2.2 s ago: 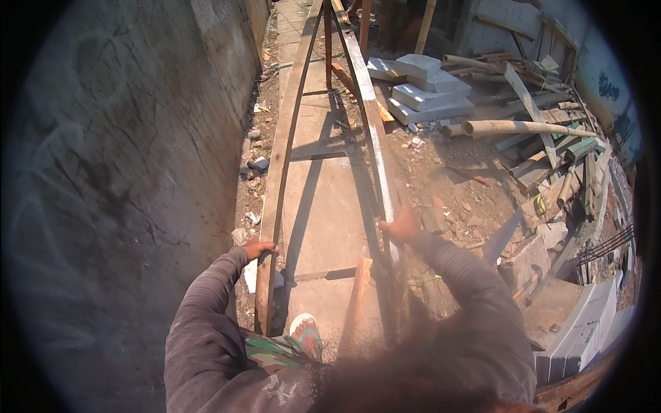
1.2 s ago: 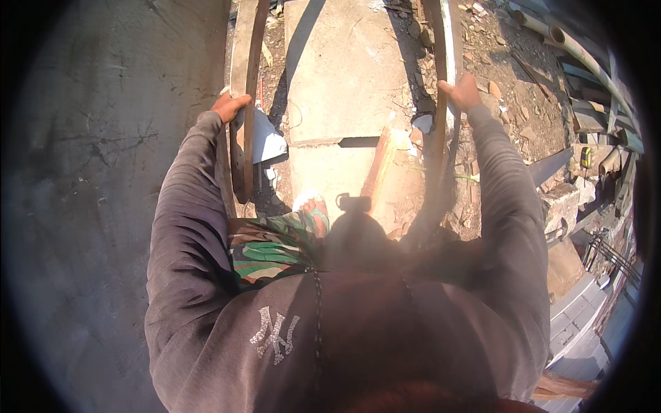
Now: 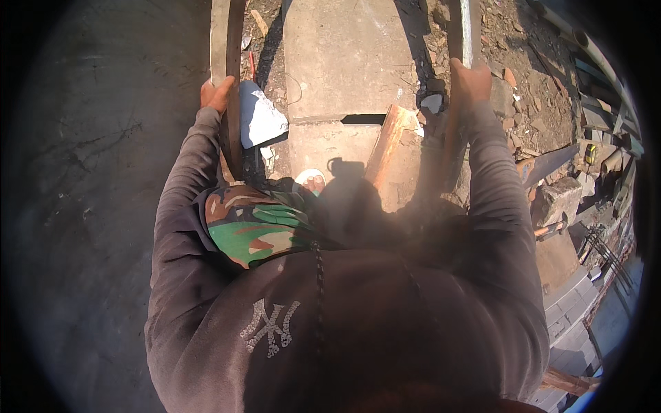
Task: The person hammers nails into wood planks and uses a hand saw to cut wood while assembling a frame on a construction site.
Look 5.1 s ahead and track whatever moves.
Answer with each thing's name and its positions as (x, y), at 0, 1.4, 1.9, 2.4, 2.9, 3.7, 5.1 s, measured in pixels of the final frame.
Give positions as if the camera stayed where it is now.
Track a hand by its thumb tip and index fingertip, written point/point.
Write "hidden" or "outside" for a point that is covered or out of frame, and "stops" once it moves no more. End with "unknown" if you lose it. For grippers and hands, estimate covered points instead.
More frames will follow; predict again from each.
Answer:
long brown wooden beam: (225, 21) outside outside hidden hidden hidden hidden
long white-painted wooden beam: (462, 21) (445, 37) outside stops
short plank with peeling paint: (385, 150) (385, 150) (378, 145) (401, 25) outside outside outside
claw hammer with wooden handle: (548, 228) (548, 228) (548, 228) (548, 228) (548, 228) (548, 228) (570, 171)
left hand: (232, 80)/(229, 79) (231, 71)/(207, 72) (261, 70)/(234, 58) (312, 57)/(299, 25) outside outside outside
right hand: (454, 60)/(464, 60) (425, 135)/(441, 125) (372, 148)/(394, 140) (416, 70)/(408, 59) (520, 187)/(519, 178) (527, 199)/(525, 193) (546, 178)/(539, 180)

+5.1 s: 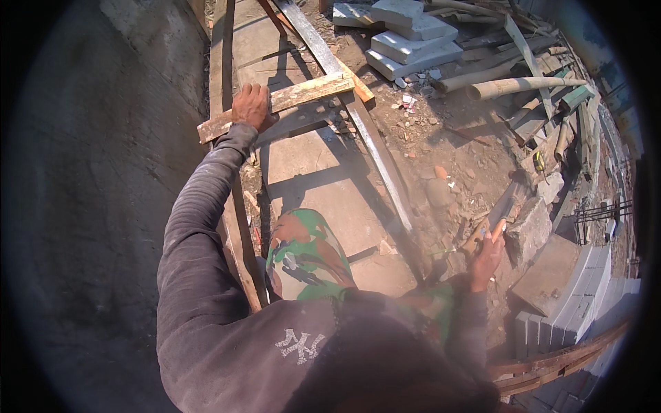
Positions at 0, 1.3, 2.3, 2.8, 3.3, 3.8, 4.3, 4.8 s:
claw hammer with wooden handle: (503, 219) (386, 183) (382, 175) (382, 172) (385, 168) (370, 97) (372, 133) (380, 98)
right hand: (488, 237)/(485, 241) (387, 202)/(388, 211) (378, 196)/(382, 203) (378, 194)/(381, 199) (383, 196)/(384, 201) (377, 140)/(387, 142) (372, 169)/(377, 167) (388, 132)/(394, 139)

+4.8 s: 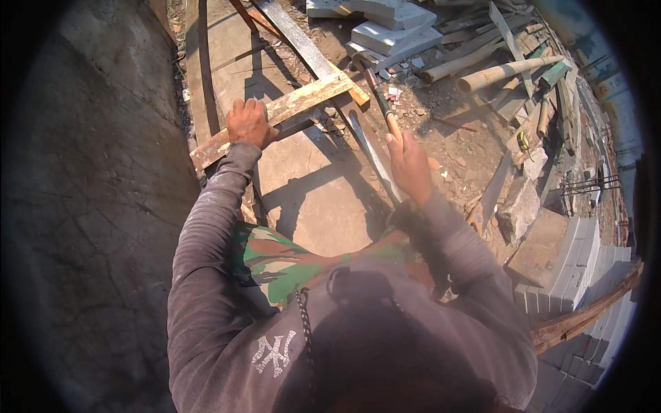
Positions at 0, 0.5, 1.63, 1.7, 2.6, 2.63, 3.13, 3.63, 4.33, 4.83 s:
short plank with peeling paint: (271, 114) (271, 113) (275, 120) (276, 118) (282, 136) stops
claw hammer with wooden handle: (384, 107) (396, 126) (396, 141) (400, 142) (405, 145) (403, 146) stops
left hand: (273, 126)/(260, 113) (272, 124)/(260, 112) (274, 133)/(264, 116) (276, 134)/(266, 118) (285, 147)/(274, 133) stops
right hand: (390, 138)/(395, 143) (400, 157)/(403, 163) (400, 172)/(398, 177) (402, 174)/(401, 177) (406, 180)/(407, 188) (406, 180)/(407, 188) (403, 179)/(403, 186) (405, 182)/(405, 189) stops

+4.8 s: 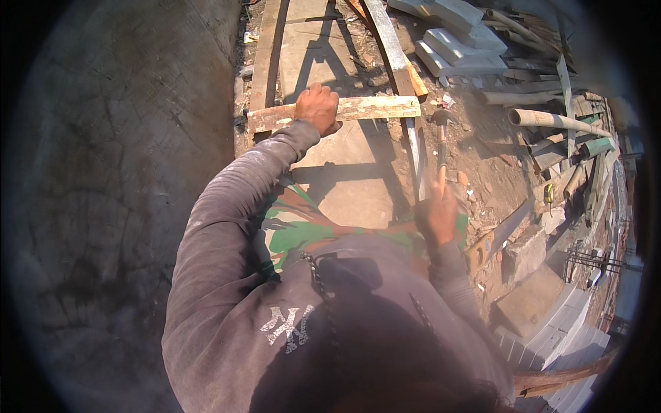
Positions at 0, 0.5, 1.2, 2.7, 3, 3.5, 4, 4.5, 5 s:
claw hammer with wooden handle: (442, 155) (439, 154) (438, 156) (424, 132) (596, 148) (541, 118) (428, 130) (411, 156) (380, 157)
left hand: (336, 120)/(329, 104) (333, 116)/(327, 98) (333, 112)/(324, 94) (331, 110)/(327, 97) (331, 112)/(325, 98) (333, 113)/(326, 97) (331, 108)/(329, 96) (307, 82)/(297, 73) (225, 110)/(231, 107)
right hand: (435, 184)/(433, 194) (434, 186)/(437, 180) (433, 184)/(432, 193) (428, 157)/(432, 162) (537, 141)/(518, 145) (491, 136)/(478, 145) (427, 152)/(428, 160) (407, 183)/(406, 193) (380, 189)/(385, 198)

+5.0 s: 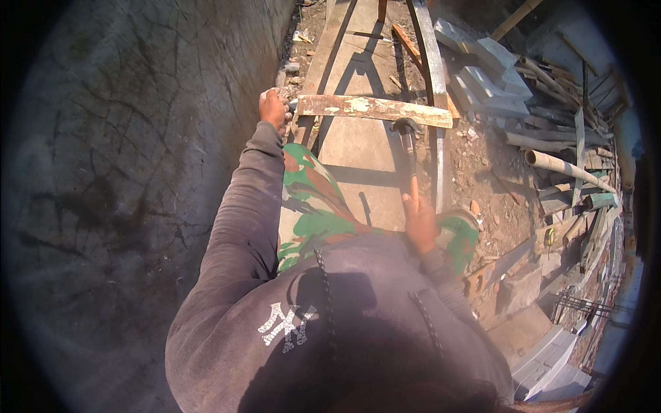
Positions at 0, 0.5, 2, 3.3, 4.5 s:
claw hammer with wooden handle: (412, 167) (403, 171) (356, 115) (450, 164) (386, 163)
left hand: (276, 91)/(282, 90) (292, 93)/(293, 87) (305, 105)/(302, 99) (315, 111)/(294, 96) (314, 104)/(294, 95)
right hand: (407, 196)/(409, 206) (400, 203)/(405, 214) (368, 154)/(378, 160) (442, 191)/(440, 201) (389, 167)/(394, 184)

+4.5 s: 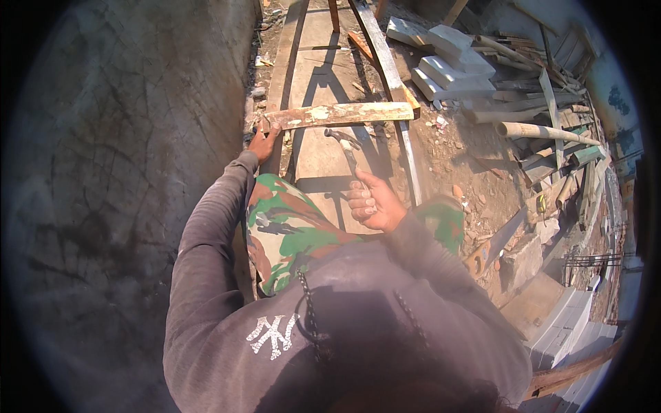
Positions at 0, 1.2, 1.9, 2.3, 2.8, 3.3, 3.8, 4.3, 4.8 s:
long brown wooden beam: (277, 95) (285, 94) (287, 86) (289, 90) (290, 88) (291, 87) (292, 77) (290, 87) (285, 92)
claw hammer with wooden handle: (353, 167) (322, 116) (311, 122) (420, 99) (374, 100) (355, 106) (311, 120) (321, 121) (359, 141)
left hand: (278, 125)/(259, 120) (289, 117)/(272, 115) (294, 112)/(278, 108) (295, 113)/(278, 108) (296, 113)/(275, 109) (296, 112)/(278, 108) (296, 114)/(283, 111) (293, 117)/(281, 113) (285, 117)/(273, 112)
right hand: (358, 170)/(364, 185) (330, 152)/(340, 157) (328, 148)/(336, 152) (365, 136)/(358, 149) (346, 137)/(344, 134) (336, 138)/(339, 144) (325, 148)/(338, 155) (333, 151)/(344, 160) (362, 170)/(370, 182)

